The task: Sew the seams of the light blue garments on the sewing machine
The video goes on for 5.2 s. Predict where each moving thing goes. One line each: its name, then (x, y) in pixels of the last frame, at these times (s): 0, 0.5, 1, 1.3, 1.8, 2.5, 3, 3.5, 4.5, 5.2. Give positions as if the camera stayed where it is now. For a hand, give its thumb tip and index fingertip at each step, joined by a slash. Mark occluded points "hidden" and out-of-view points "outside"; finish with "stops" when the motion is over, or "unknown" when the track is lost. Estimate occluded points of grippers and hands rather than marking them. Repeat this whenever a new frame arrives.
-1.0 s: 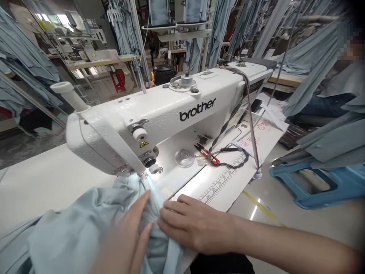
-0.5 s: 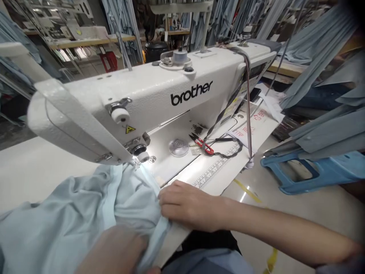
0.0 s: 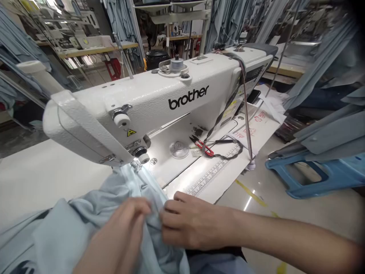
light blue garment: (91, 221) (92, 212) (96, 211) (94, 207) (93, 198) (88, 202) (81, 200) (92, 214) (93, 201) (83, 211)
left hand: (145, 221)/(146, 209) (153, 208)/(153, 182) (152, 217)/(151, 189) (146, 209)/(147, 184) (127, 194)/(133, 176) (138, 205)/(141, 184) (130, 196)/(135, 188) (145, 212)/(148, 189) (129, 191)/(132, 177) (132, 191)/(133, 173)
right hand: (168, 234)/(172, 234) (177, 238)/(173, 232) (184, 228)/(180, 228) (179, 219)/(176, 220) (163, 205)/(160, 203) (164, 201)/(157, 201) (152, 189)/(153, 193) (164, 218)/(162, 214) (161, 192)/(157, 195) (160, 189)/(154, 194)

